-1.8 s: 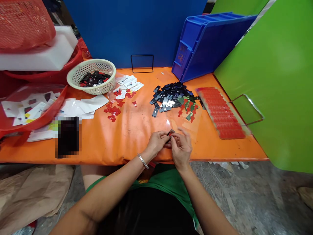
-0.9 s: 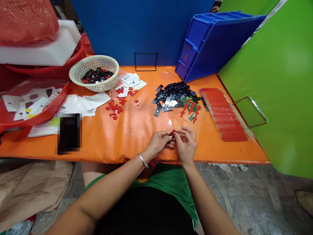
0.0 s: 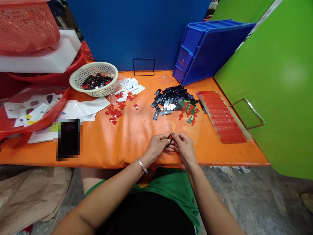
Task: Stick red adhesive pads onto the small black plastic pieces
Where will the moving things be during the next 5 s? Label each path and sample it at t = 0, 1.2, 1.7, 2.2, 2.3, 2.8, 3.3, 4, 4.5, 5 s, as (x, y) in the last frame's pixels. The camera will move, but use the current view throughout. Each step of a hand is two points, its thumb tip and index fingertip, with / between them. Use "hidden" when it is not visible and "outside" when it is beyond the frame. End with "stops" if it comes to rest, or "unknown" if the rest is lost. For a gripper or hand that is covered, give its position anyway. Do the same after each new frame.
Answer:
small black plastic piece: hidden (157, 115) (154, 124) (145, 142) (144, 146) (149, 152) (154, 145) (170, 120) (175, 110) (177, 114)
red adhesive pad: hidden hidden hidden hidden hidden hidden hidden (182, 116) (181, 114) (187, 121)
left hand: (172, 140)/(175, 139) (158, 118)/(156, 115) (150, 123)/(151, 125) (141, 142)/(143, 142) (141, 145)/(143, 144) (153, 157)/(153, 145) (159, 143)/(155, 143) (174, 119)/(171, 118) (180, 111)/(178, 109) (180, 112)/(179, 111)
right hand: (173, 132)/(174, 138) (176, 132)/(172, 138) (175, 135)/(171, 141) (158, 149)/(163, 138) (156, 154)/(161, 142) (159, 149)/(156, 153) (181, 124)/(179, 124) (181, 117)/(180, 116) (183, 117)/(181, 116) (189, 120)/(190, 122)

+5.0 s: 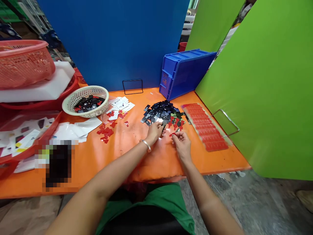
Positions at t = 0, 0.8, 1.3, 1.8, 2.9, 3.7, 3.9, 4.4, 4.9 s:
small black plastic piece: (163, 129) (156, 150) (157, 152) (156, 152) (156, 152) (153, 149) (122, 116) hidden hidden
red adhesive pad: (172, 134) (158, 151) (158, 150) (158, 151) (158, 149) (155, 144) (122, 112) hidden hidden
left hand: (166, 127)/(165, 126) (158, 156)/(159, 150) (158, 156)/(159, 150) (159, 154)/(159, 150) (158, 153)/(159, 150) (153, 147)/(155, 144) (121, 118)/(122, 114) (148, 124)/(146, 125) (149, 127)/(150, 127)
right hand: (173, 134)/(175, 135) (157, 152)/(161, 150) (157, 152)/(161, 150) (157, 152)/(161, 150) (160, 148)/(160, 147) (163, 142)/(160, 148) (161, 144)/(160, 150) stops

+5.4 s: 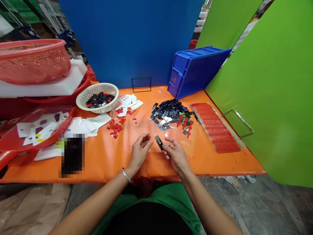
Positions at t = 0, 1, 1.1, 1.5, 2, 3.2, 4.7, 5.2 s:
small black plastic piece: (159, 142) (146, 145) (146, 145) (154, 137) (180, 129) (174, 137) (166, 149) (166, 150)
red adhesive pad: hidden hidden hidden hidden (190, 130) (186, 142) (170, 149) (168, 149)
left hand: (153, 142)/(153, 136) (146, 144)/(146, 145) (146, 144)/(146, 145) (157, 137)/(155, 138) (182, 128)/(181, 128) (177, 138)/(176, 137) (167, 155)/(170, 148) (168, 151)/(169, 148)
right hand: (162, 145)/(165, 139) (155, 150)/(147, 142) (154, 150)/(147, 142) (189, 134)/(187, 134) (191, 134)/(189, 133) (186, 141)/(189, 142) (168, 149)/(171, 149) (168, 150)/(170, 149)

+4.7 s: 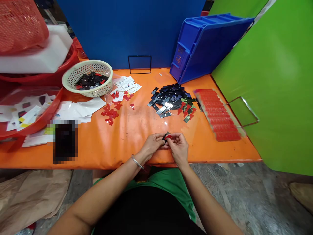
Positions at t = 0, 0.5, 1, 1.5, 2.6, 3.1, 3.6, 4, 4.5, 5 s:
small black plastic piece: (166, 137) (166, 138) (167, 138) (166, 137) (167, 136) (166, 136) (148, 121) hidden hidden hidden
red adhesive pad: (170, 136) (168, 137) (168, 134) (167, 134) (167, 132) (167, 132) (148, 117) hidden hidden hidden
left hand: (166, 143)/(170, 136) (168, 139)/(169, 136) (169, 138)/(170, 136) (169, 138)/(170, 136) (170, 136)/(170, 132) (170, 137)/(170, 133) (149, 122)/(149, 118) unknown
right hand: (168, 137)/(171, 137) (168, 138)/(170, 137) (172, 134)/(172, 135) (171, 133)/(171, 135) (171, 130)/(175, 127) (169, 129)/(170, 134) (167, 130)/(168, 132) (179, 126)/(179, 129) (195, 116)/(193, 116) unknown

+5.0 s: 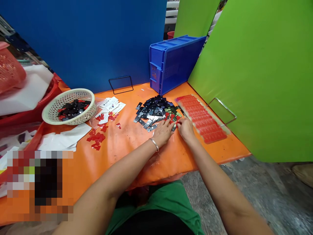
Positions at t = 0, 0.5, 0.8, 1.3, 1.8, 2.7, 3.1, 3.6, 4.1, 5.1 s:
small black plastic piece: hidden hidden hidden hidden (134, 145) (132, 150) (142, 155) (147, 155) stops
red adhesive pad: (178, 120) (178, 121) (182, 124) (164, 145) (157, 151) (152, 155) (150, 154) (148, 155) stops
left hand: (173, 132)/(175, 124) (173, 132)/(174, 124) (173, 131)/(174, 124) (149, 125)/(148, 124) (126, 146)/(126, 143) (134, 153)/(136, 151) (143, 158)/(143, 153) (148, 161)/(150, 154) stops

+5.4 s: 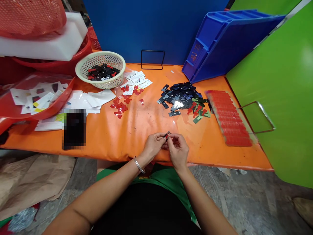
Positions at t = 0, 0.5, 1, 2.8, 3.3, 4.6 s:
red adhesive pad: hidden hidden hidden hidden (200, 111) (198, 123)
right hand: (170, 137)/(170, 137) (171, 134)/(172, 135) (171, 133)/(173, 133) (196, 122)/(193, 123) (198, 113)/(197, 114) (198, 123)/(200, 124)

